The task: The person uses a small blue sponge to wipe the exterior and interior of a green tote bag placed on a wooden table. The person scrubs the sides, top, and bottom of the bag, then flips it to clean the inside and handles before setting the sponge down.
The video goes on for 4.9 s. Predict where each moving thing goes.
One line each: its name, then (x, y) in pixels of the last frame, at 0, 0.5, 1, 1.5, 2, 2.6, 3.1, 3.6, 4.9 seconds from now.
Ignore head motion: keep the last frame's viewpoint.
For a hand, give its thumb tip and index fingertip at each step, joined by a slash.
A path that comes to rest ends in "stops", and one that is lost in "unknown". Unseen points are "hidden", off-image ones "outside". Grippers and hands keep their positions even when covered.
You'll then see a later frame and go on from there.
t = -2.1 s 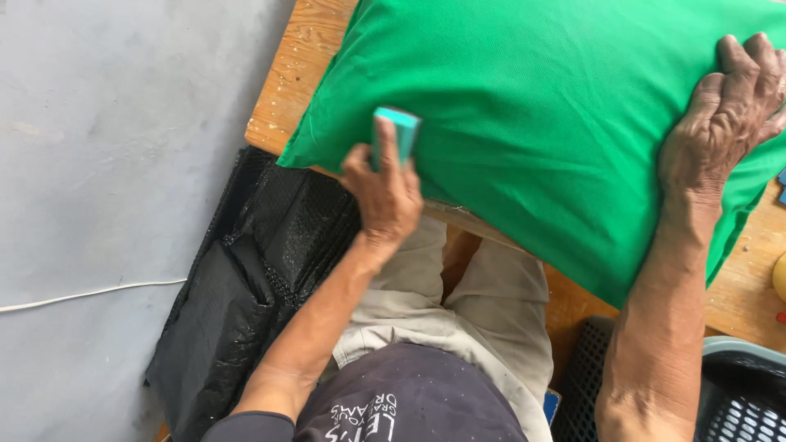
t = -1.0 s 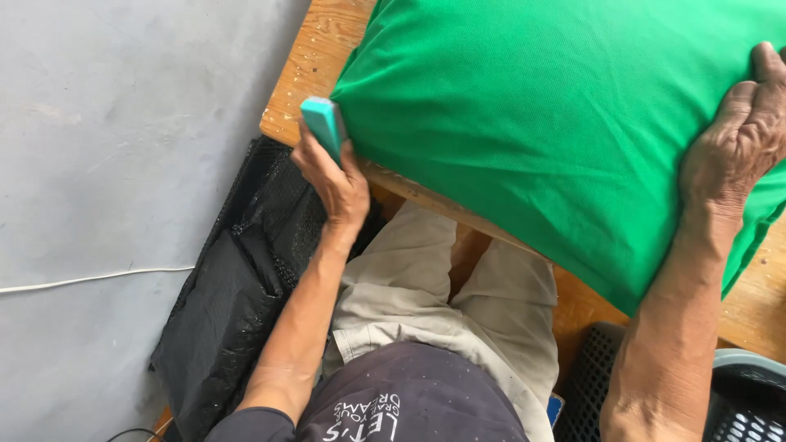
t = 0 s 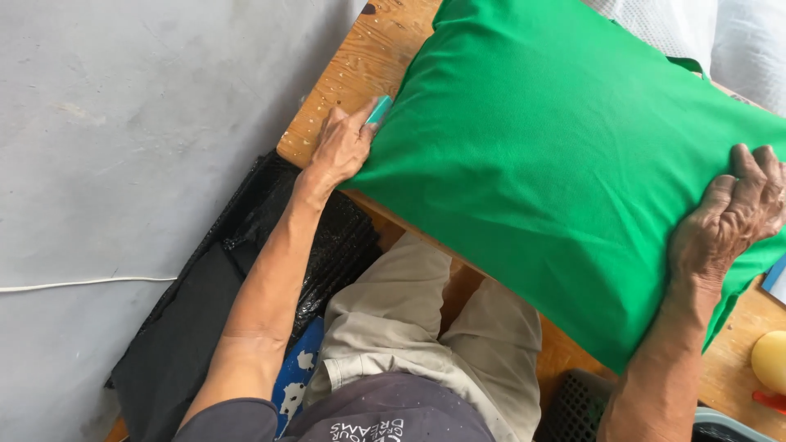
teal scrubbing brush: (377, 114) (393, 86) (405, 62) (420, 26) outside (434, 11) (425, 52) (335, 198) (566, 289)
green tote bag with pillow inside: (575, 166) (569, 160) (568, 157) (569, 154) (563, 150) (570, 151) (572, 157) (571, 162) (578, 161)
left hand: (372, 120)/(376, 89) (388, 94)/(388, 62) (405, 77)/(401, 36) (419, 38)/outside outside outside (423, 58)/(424, 31) (345, 218)/(331, 179) (538, 293)/(537, 259)

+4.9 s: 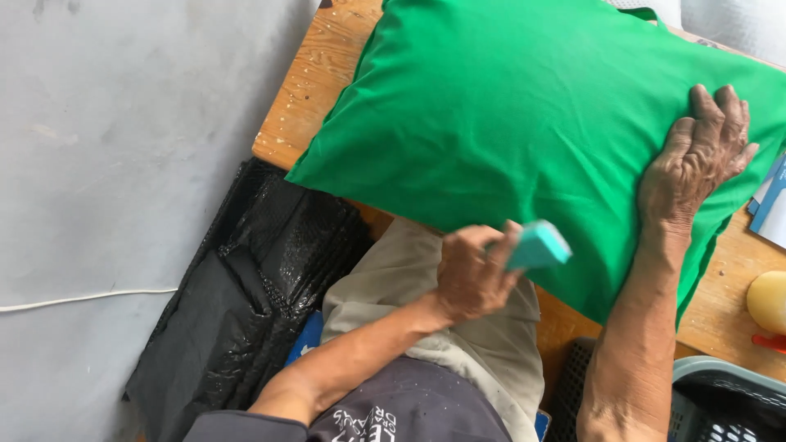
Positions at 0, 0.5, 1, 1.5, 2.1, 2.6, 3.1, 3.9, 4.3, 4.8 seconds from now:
teal scrubbing brush: (534, 248) (328, 163) (320, 131) (346, 98) (350, 46) hidden hidden outside (325, 61) (360, 15)
green tote bag with pillow inside: (540, 123) (532, 128) (534, 124) (537, 125) (539, 124) (528, 121) (538, 114) (467, 106) (464, 100) (472, 99)
left hand: (511, 257)/(502, 221) (343, 179)/(305, 157) (321, 150)/(302, 118) (340, 113)/(331, 84) (342, 58)/(338, 44) unknown
right hand: (687, 122)/(696, 90) (695, 124)/(704, 90) (687, 125)/(694, 91) (686, 124)/(693, 91) (685, 124)/(694, 90) (684, 124)/(695, 89) (684, 122)/(695, 89) outside (332, 66)/(331, 70) (377, 23)/(357, 23)

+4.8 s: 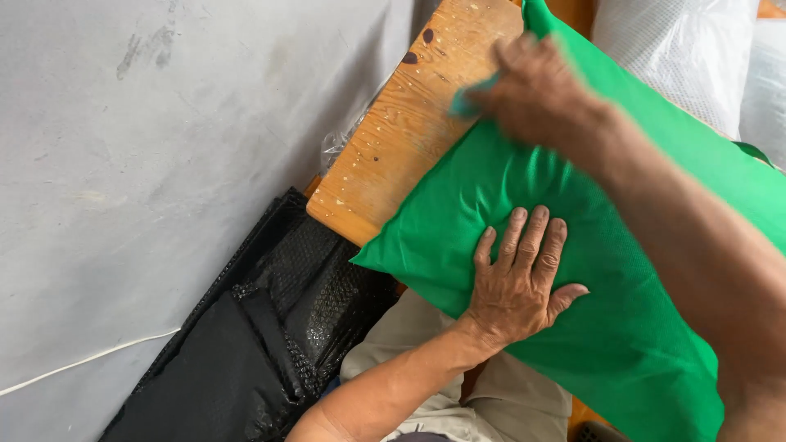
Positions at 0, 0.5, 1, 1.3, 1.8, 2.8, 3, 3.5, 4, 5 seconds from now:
teal scrubbing brush: (473, 98) (507, 78) (549, 14) (523, 43) (519, 20) (492, 125) (372, 240) (368, 272) (629, 16) outside
green tote bag with pillow inside: (620, 246) (623, 238) (617, 235) (621, 232) (621, 232) (612, 241) (604, 236) (608, 248) (660, 246) (524, 217)
left hand: (588, 286)/(560, 222) (589, 284)/(561, 220) (518, 61)/(484, 54) (512, 63)/(518, 51) (507, 60)/(513, 51) (512, 87)/(491, 94) (514, 82)/(504, 95) (486, 88)/(469, 95) (669, 138)/(631, 80) outside
right hand: (492, 112)/(465, 104) (534, 58)/(507, 65) (560, 31)/outside (544, 47)/(523, 23) (538, 15)/(522, 4) (488, 154)/(492, 144) (375, 274)/(376, 263) (386, 300)/(376, 260) (640, 34)/(637, 37) outside

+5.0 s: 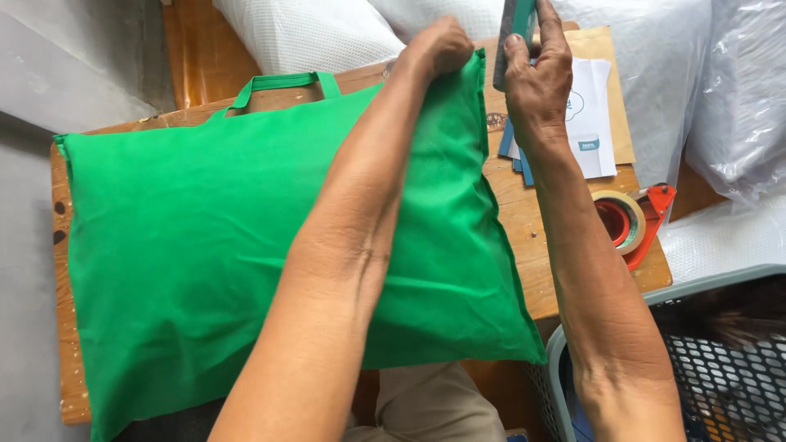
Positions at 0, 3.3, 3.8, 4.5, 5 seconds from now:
teal scrubbing brush: (516, 37) (494, 206) (289, 153) (493, 57) (557, 193)
green tote bag with pillow inside: (289, 239) (285, 233) (285, 246) (301, 243) (204, 222)
left hand: (460, 50)/(455, 57) (402, 96)/(375, 81) (283, 150)/(251, 115) (17, 158)/(60, 157) outside
right hand: (515, 39)/outside (490, 218)/(516, 195) (311, 181)/(290, 135) (501, 57)/(490, 59) (603, 157)/(589, 93)

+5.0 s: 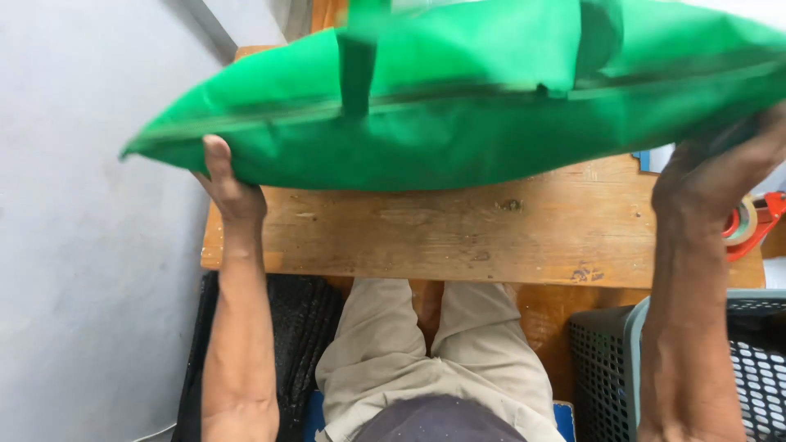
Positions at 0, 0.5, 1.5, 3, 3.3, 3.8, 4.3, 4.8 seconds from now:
teal scrubbing brush: (727, 139) (677, 164) (571, 218) (400, 334) (376, 302) (558, 247) (466, 376) (432, 354)
green tote bag with pillow inside: (461, 86) (444, 133) (439, 137) (429, 170) (433, 172) (433, 166) (442, 165) (444, 172)
left hand: (206, 141)/(187, 110) (236, 219)/(226, 196) (229, 228)/(215, 219) (349, 281)/(382, 253) (375, 286)/(397, 263) (402, 284)/(475, 267) (419, 246)/(511, 253) (421, 247)/(505, 257)

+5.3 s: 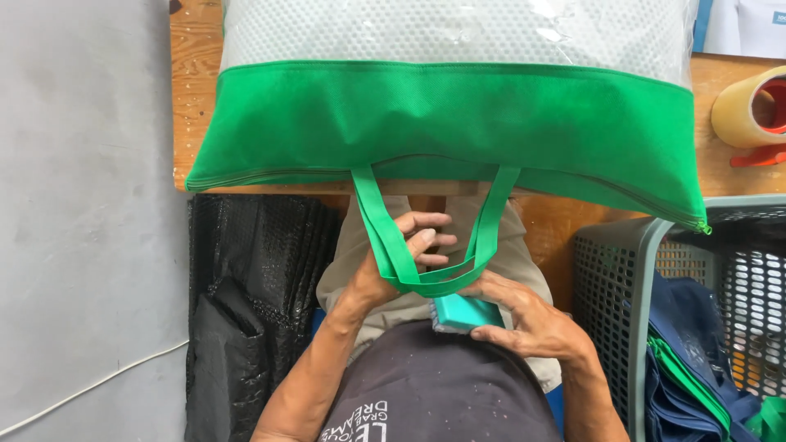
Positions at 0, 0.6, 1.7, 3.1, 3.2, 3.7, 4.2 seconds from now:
teal scrubbing brush: (467, 314) (477, 202) (456, 67) (718, 121) outside outside outside
green tote bag with pillow inside: (454, 49) (450, 41) (443, 31) (463, 15) (488, 17) (471, 33) (439, 39)
left hand: (436, 235)/(448, 216) (468, 45)/(443, 67) (427, 7)/outside (421, 96)/(447, 113) (405, 66)/(447, 49) (427, 96)/outside (431, 131)/(385, 23)
right hand: (468, 332)/(453, 291) (501, 216)/(492, 180) (444, 92)/(480, 23) (744, 152)/(745, 86) outside outside outside

